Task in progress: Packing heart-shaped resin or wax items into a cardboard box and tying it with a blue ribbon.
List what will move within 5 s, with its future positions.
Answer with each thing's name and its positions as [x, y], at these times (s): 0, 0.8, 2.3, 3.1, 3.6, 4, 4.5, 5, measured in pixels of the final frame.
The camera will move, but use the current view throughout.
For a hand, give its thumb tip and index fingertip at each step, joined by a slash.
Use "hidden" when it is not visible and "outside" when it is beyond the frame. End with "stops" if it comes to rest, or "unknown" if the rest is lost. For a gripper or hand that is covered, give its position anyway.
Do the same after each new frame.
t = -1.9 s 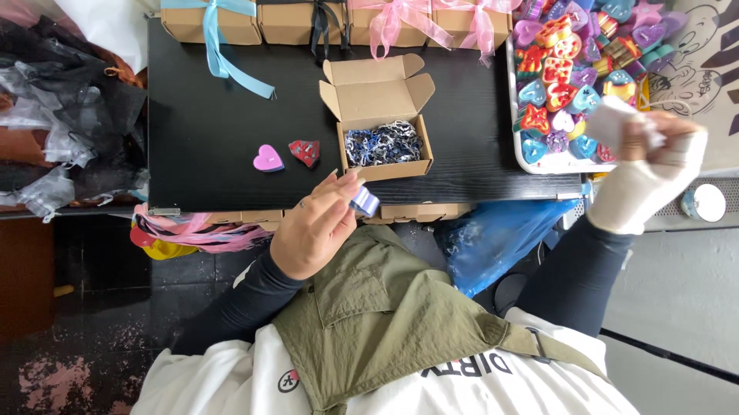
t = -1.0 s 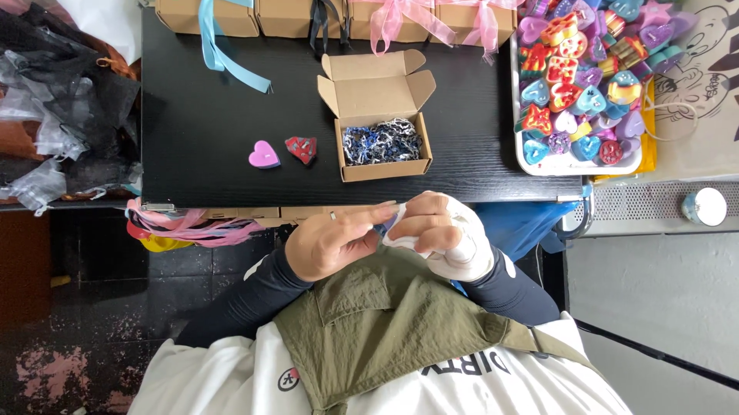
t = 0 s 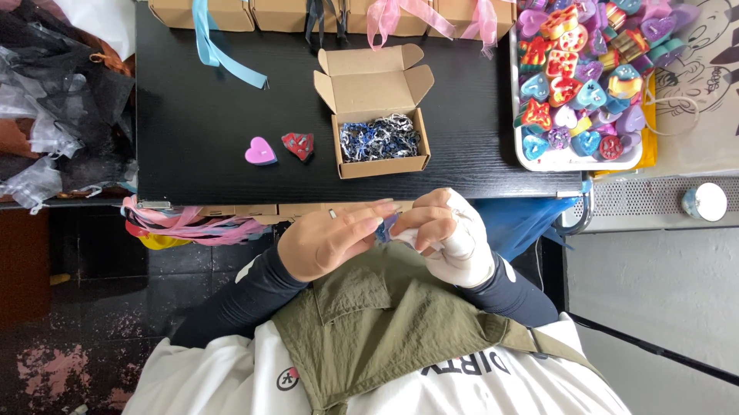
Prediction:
blue heart-shaped candle: [387, 227] [381, 216] [376, 223] [376, 227] [373, 226] [368, 231] [367, 235] [372, 232]
white wiping tissue: [408, 236] [429, 215] [409, 240] [400, 236] [415, 229] [417, 253] [401, 247] [427, 250]
left hand: [377, 237]/[380, 216] [383, 239]/[386, 200] [385, 240]/[385, 201] [387, 247]/[376, 208] [389, 239]/[376, 204] [388, 257]/[358, 211] [376, 282]/[364, 216] [342, 241]/[394, 212]
right hand: [399, 234]/[420, 243] [426, 228]/[435, 205] [395, 239]/[429, 254] [389, 247]/[419, 257] [415, 228]/[442, 245] [410, 258]/[446, 259] [410, 259]/[422, 256] [442, 263]/[451, 259]

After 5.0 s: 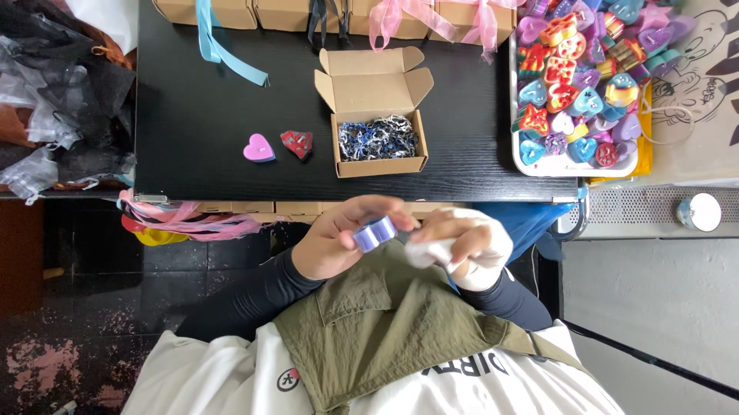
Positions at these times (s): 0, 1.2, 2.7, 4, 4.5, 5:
blue heart-shaped candle: [374, 234] [348, 207] [262, 171] stops
white wiping tissue: [428, 252] [610, 65] [624, 74] stops
black organza pouch: hidden hidden hidden [140, 92] [155, 106] [16, 95]
left hand: [344, 242]/[396, 215] [352, 239]/[347, 191] [147, 129]/[86, 98] [142, 116]/[142, 99] [130, 91]/[138, 101] outside
right hand: [442, 267]/[452, 263] [577, 86]/[622, 54] [397, 173]/[416, 163] [415, 166]/[417, 169] stops

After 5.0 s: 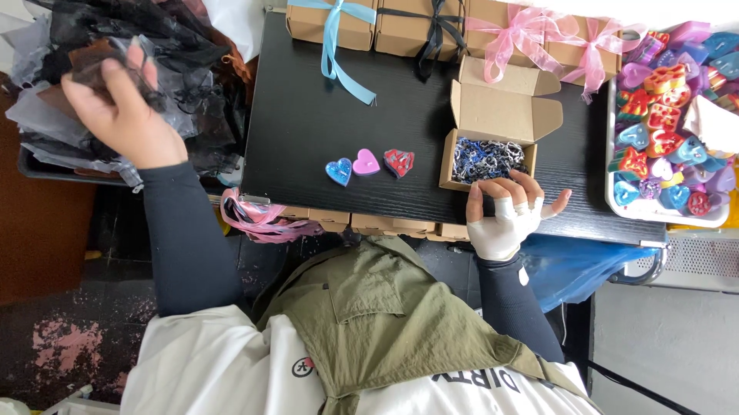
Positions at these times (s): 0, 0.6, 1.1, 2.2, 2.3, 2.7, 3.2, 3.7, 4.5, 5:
light grey organza pouch: hidden hidden hidden [145, 31] [124, 30] [147, 35] [227, 76] [410, 206] [470, 218] [466, 212]
left hand: [107, 59]/[104, 58] [197, 70]/[188, 56] [165, 57]/[169, 60] [151, 66]/[144, 62] [134, 62]/[134, 56] [147, 64]/[144, 63] [226, 93]/[223, 89] [355, 195]/[347, 170] [121, 95]/[136, 68] [157, 103]/[152, 100]
right hand: [475, 182]/[477, 189] [473, 183]/[476, 189] [471, 183]/[475, 189] [473, 182]/[475, 189] [474, 182]/[476, 190] [477, 184]/[479, 193] [476, 185]/[480, 194] [392, 212]/[403, 208] [459, 195]/[468, 206] [456, 191]/[467, 206]

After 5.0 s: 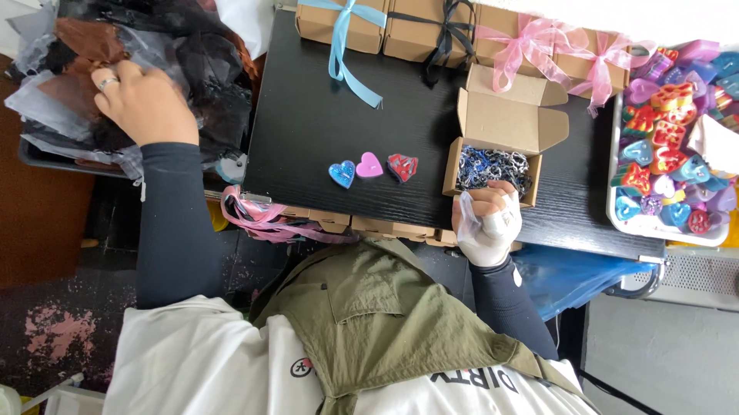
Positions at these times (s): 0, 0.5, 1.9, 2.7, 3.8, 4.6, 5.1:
light grey organza pouch: [468, 217] [468, 211] [459, 207] [471, 184] [458, 185] stops
bunch of light grey organza pouches: hidden [195, 89] [251, 130] [266, 114] [198, 64] [279, 144] [256, 111]
brown organza pouch: hidden [237, 90] [276, 133] [302, 124] [287, 160] [295, 101] [250, 68]
left hand: [161, 93]/[156, 89] [186, 86]/[183, 96] [227, 124]/[246, 116] [259, 90]/[256, 106] [173, 55]/[163, 25] [286, 142]/[293, 124] [249, 89]/[242, 105]
right hand: [459, 194]/[469, 210] [456, 198]/[471, 205] [447, 206]/[461, 202] [478, 180]/[479, 176] [460, 182]/[466, 182] [458, 184]/[463, 184] [454, 184]/[462, 186]

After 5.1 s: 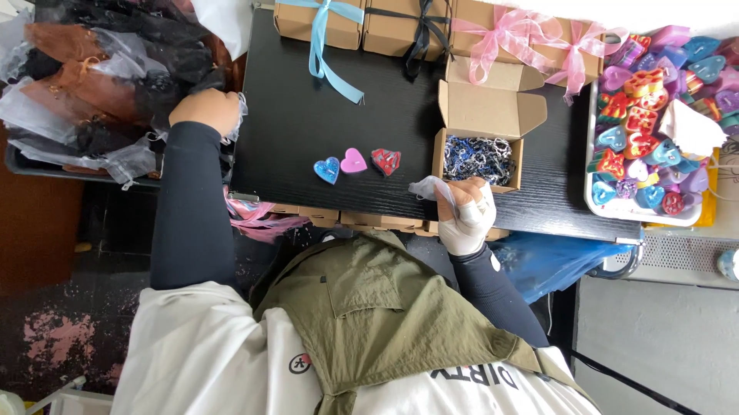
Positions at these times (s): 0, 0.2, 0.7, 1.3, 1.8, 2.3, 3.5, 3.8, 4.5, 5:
pink heart-shaped candle: [353, 161] [353, 161] [353, 161] [353, 161] [353, 161] [353, 161] [353, 161] [353, 161] [366, 171] [376, 178]
light grey organza pouch: [432, 189] [432, 187] [435, 186] [416, 176] [401, 237] [381, 215] [389, 215] [384, 230] [298, 204] [326, 213]
bunch of light grey organza pouches: [237, 115] [238, 113] [239, 146] [346, 211] [353, 230] hidden [244, 189] [339, 231] [293, 246] [321, 247]
black organza pouch: hidden hidden [224, 80] [284, 150] [284, 150] [284, 150] hidden hidden hidden hidden
left hand: [228, 93]/[222, 109] [227, 90]/[218, 110] [217, 104]/[231, 115] [334, 158]/[346, 183] [379, 203]/[376, 196] [340, 180]/[339, 170] [244, 141]/[225, 170] [374, 228]/[369, 179] [318, 223]/[311, 201] [336, 225]/[334, 201]
right hand: [433, 186]/[440, 188] [433, 185]/[439, 187] [443, 182]/[446, 182] [430, 182]/[440, 182] [476, 215]/[435, 220] [408, 206]/[424, 201] [411, 221]/[433, 218] [409, 252]/[432, 242] [345, 174]/[321, 143] [361, 206]/[371, 157]

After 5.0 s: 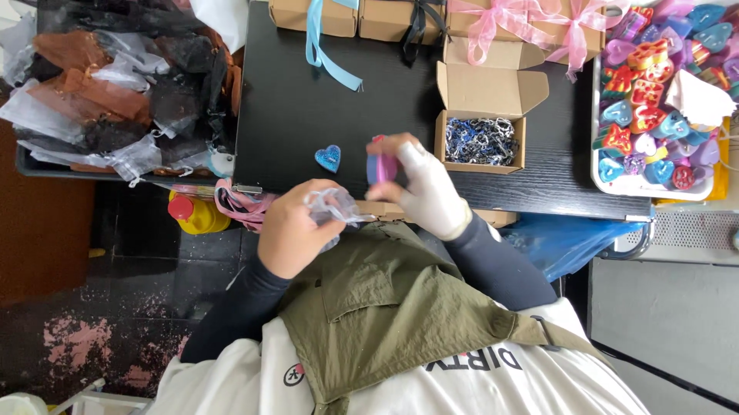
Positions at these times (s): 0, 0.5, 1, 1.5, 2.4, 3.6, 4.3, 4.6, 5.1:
pink heart-shaped candle: [380, 168] [422, 216] [406, 213] [415, 223] [405, 267] [435, 223] [514, 152] [503, 141] [502, 139]
light grey organza pouch: [331, 206] [387, 210] [399, 214] [412, 227] [400, 258] [433, 219] [518, 142] [506, 139] [508, 133]
bunch of light grey organza pouches: [328, 241] [354, 248] [379, 254] [378, 260] [374, 266] [399, 253] [397, 250] [395, 252] [343, 211]
left hand: [342, 217]/[338, 194] [390, 221]/[393, 197] [410, 242]/[407, 212] [417, 254]/[420, 215] [408, 225]/[402, 235] [434, 245]/[425, 179] [425, 244]/[431, 213] [424, 244]/[432, 216] [367, 194]/[350, 157]
right hand: [366, 197]/[373, 148] [408, 251]/[425, 199] [404, 254]/[421, 206] [422, 243]/[436, 224] [421, 239]/[431, 238] [432, 247]/[449, 189] [512, 143]/[531, 116] [493, 141]/[514, 128] [493, 131]/[544, 106]

